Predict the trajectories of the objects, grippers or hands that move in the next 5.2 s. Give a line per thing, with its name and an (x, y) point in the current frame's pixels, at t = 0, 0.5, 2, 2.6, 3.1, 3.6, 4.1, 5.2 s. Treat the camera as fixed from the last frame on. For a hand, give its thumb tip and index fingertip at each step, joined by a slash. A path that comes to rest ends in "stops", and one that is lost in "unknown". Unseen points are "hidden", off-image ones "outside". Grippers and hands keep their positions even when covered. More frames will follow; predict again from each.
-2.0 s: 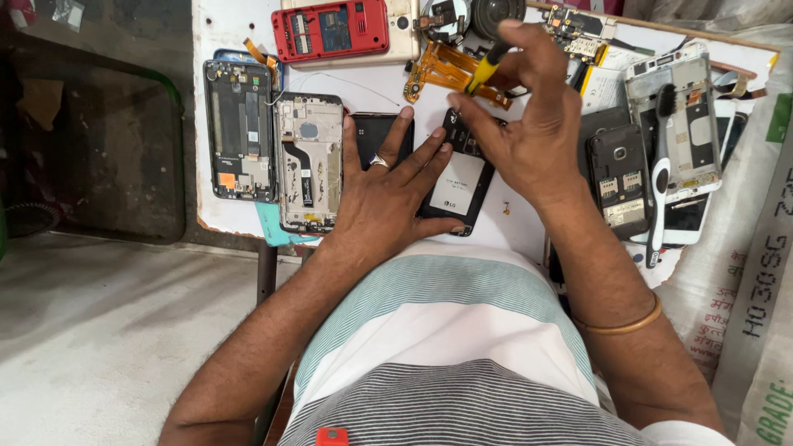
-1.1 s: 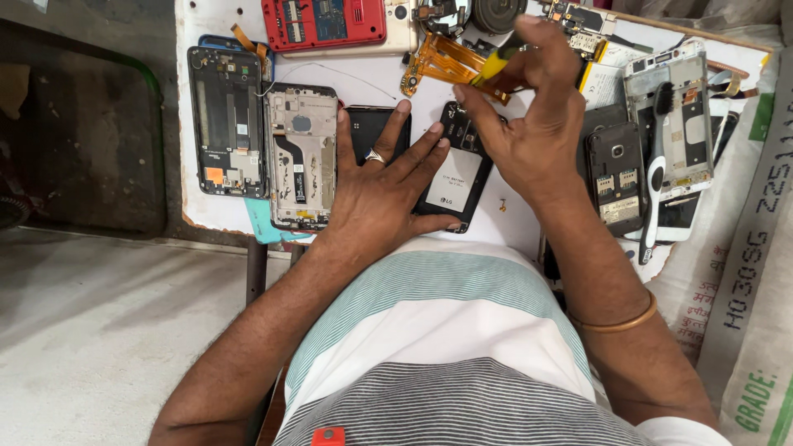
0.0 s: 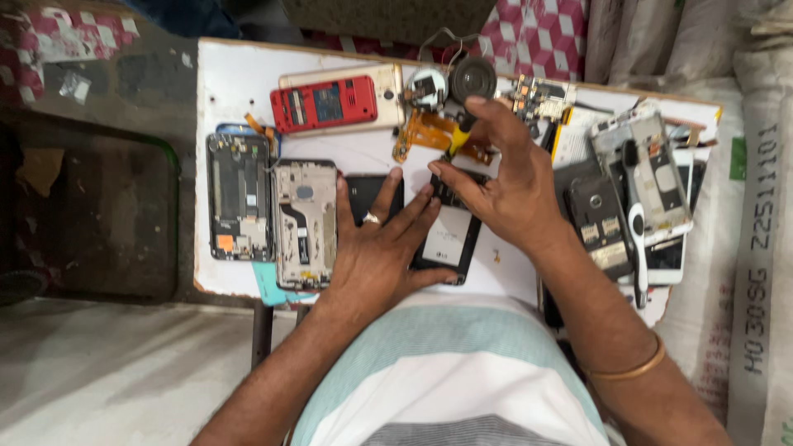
yellow and black screwdriver: (461, 131) (473, 111) (527, 180) (544, 121) (537, 122) (523, 131) (528, 135) (521, 143)
left hand: (451, 284)/(432, 203) (447, 265)/(431, 190) (457, 231)/(436, 219) (451, 232)/(434, 200) (450, 236)/(432, 204) (451, 235)/(433, 202) (460, 263)/(460, 193) (448, 275)/(460, 193)
right hand: (441, 173)/(482, 109) (448, 141)/(497, 88) (492, 196)/(577, 159) (516, 139)/(586, 99) (509, 140)/(572, 98) (499, 147)/(547, 110) (501, 152)/(553, 116) (496, 160)/(545, 126)

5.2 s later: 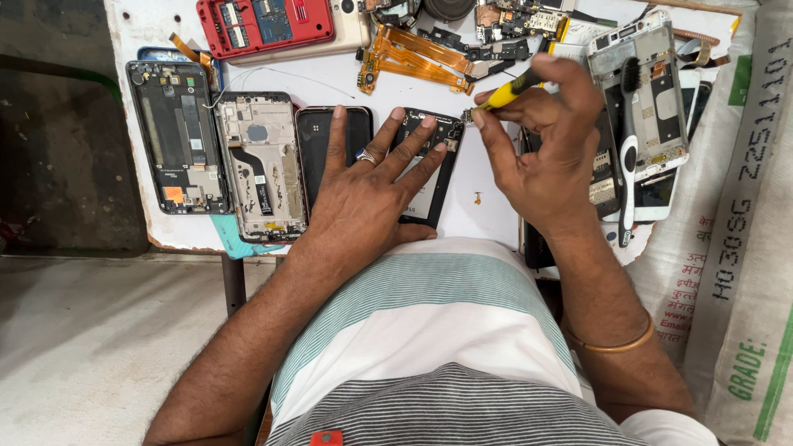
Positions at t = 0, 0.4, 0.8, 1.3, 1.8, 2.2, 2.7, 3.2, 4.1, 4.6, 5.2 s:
yellow and black screwdriver: (509, 92) (494, 99) (494, 101) (501, 106) (498, 103) (495, 110) (511, 105) (508, 102) (503, 101) (506, 100) (493, 107)
right hand: (480, 112)/(539, 70) (466, 114)/(525, 76) (467, 118)/(522, 84) (475, 120)/(536, 85) (465, 123)/(530, 87) (469, 128)/(524, 95) (476, 121)/(552, 88) (474, 120)/(542, 87) (467, 122)/(538, 75) (471, 112)/(540, 70) (468, 121)/(524, 80)

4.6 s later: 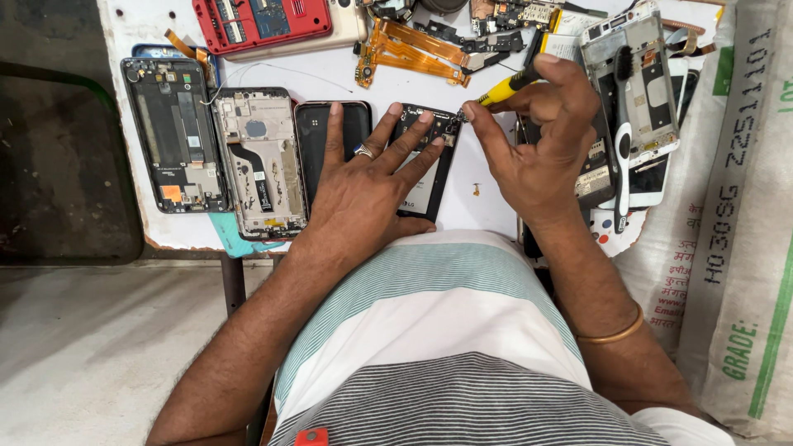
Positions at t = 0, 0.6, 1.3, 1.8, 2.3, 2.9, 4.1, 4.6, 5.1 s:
yellow and black screwdriver: (506, 89) (494, 96) (498, 91) (555, 78) (538, 89) (529, 75) (498, 91) (515, 86) (506, 87)
left hand: (428, 237)/(436, 146) (428, 235)/(437, 145) (427, 237)/(438, 146) (453, 180)/(439, 142) (454, 158)/(439, 151) (413, 203)/(394, 163) (386, 236)/(392, 161) (392, 236)/(398, 155) (412, 216)/(413, 143)
right hand: (470, 103)/(540, 58) (468, 112)/(525, 68) (471, 108)/(535, 60) (505, 108)/(622, 46) (489, 121)/(590, 59) (494, 106)/(585, 49) (476, 113)/(537, 67) (491, 107)/(562, 65) (481, 104)/(548, 62)

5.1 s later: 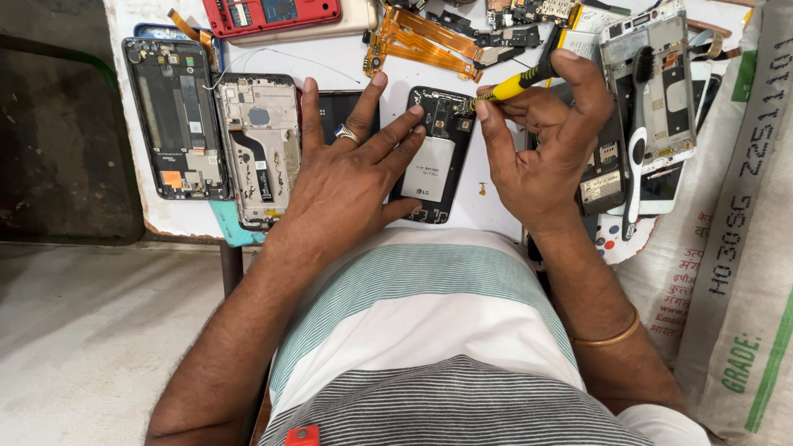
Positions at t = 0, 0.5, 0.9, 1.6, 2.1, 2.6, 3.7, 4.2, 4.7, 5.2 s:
yellow and black screwdriver: (514, 85) (495, 94) (487, 97) (499, 89) (544, 74) (512, 81) (476, 92) (528, 77) (511, 82) (483, 89)
left hand: (413, 214)/(416, 139) (407, 230)/(418, 137) stops
right hand: (487, 101)/(560, 61) (473, 108)/(531, 72) (460, 112)/(518, 82) (472, 104)/(539, 56) (505, 94)/(591, 55) (481, 99)/(556, 56) (462, 113)/(506, 68) (494, 97)/(577, 52) (482, 100)/(557, 50) (457, 109)/(514, 68)

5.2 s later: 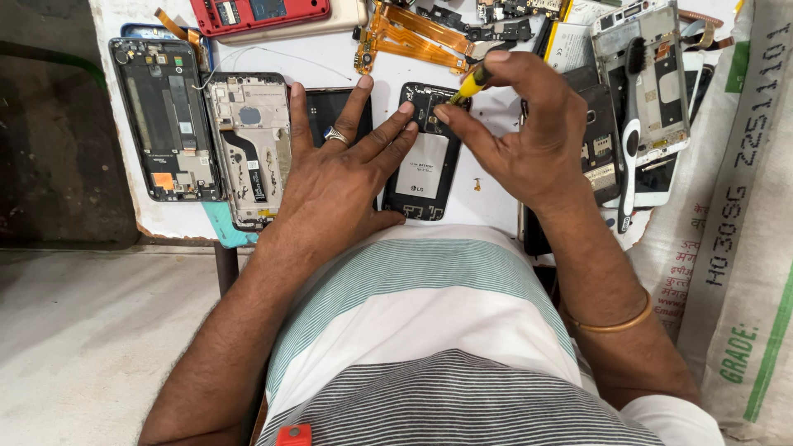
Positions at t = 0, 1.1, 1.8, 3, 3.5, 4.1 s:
yellow and black screwdriver: (472, 83) (513, 89) (534, 129) (479, 117) stops
left hand: (396, 230)/(412, 132) (397, 230)/(412, 132) (402, 225)/(417, 130) (399, 227)/(412, 133) (396, 226)/(411, 134) (402, 235)/(400, 156)
right hand: (446, 104)/(502, 61) (493, 109)/(559, 73) (506, 147)/(582, 114) (451, 133)/(507, 97) (458, 138)/(507, 109) (454, 127)/(508, 94)

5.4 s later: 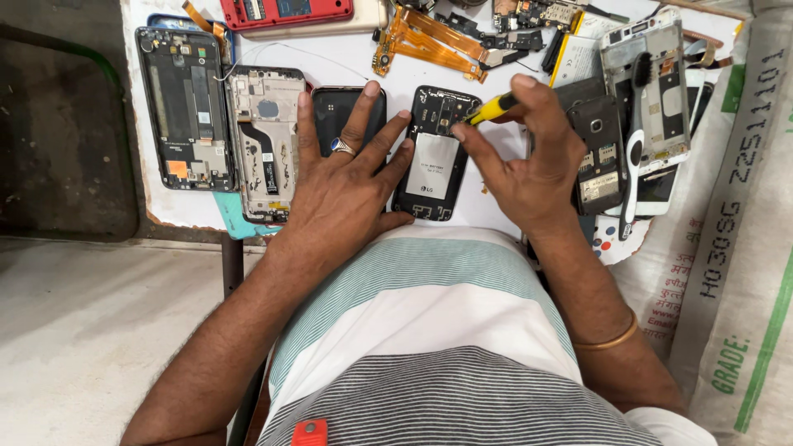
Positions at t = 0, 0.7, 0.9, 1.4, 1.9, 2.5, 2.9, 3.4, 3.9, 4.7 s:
yellow and black screwdriver: (493, 108) (498, 112) (506, 113) (505, 117) (496, 122) (502, 119) (539, 106) (519, 110) (508, 115) (501, 110)
right hand: (462, 125)/(523, 79) (469, 128)/(533, 93) (472, 127)/(535, 87) (472, 126)/(534, 89) (468, 134)/(518, 104) (473, 134)/(523, 103) (504, 130)/(582, 96) (487, 131)/(558, 87) (477, 133)/(540, 95) (467, 123)/(522, 90)

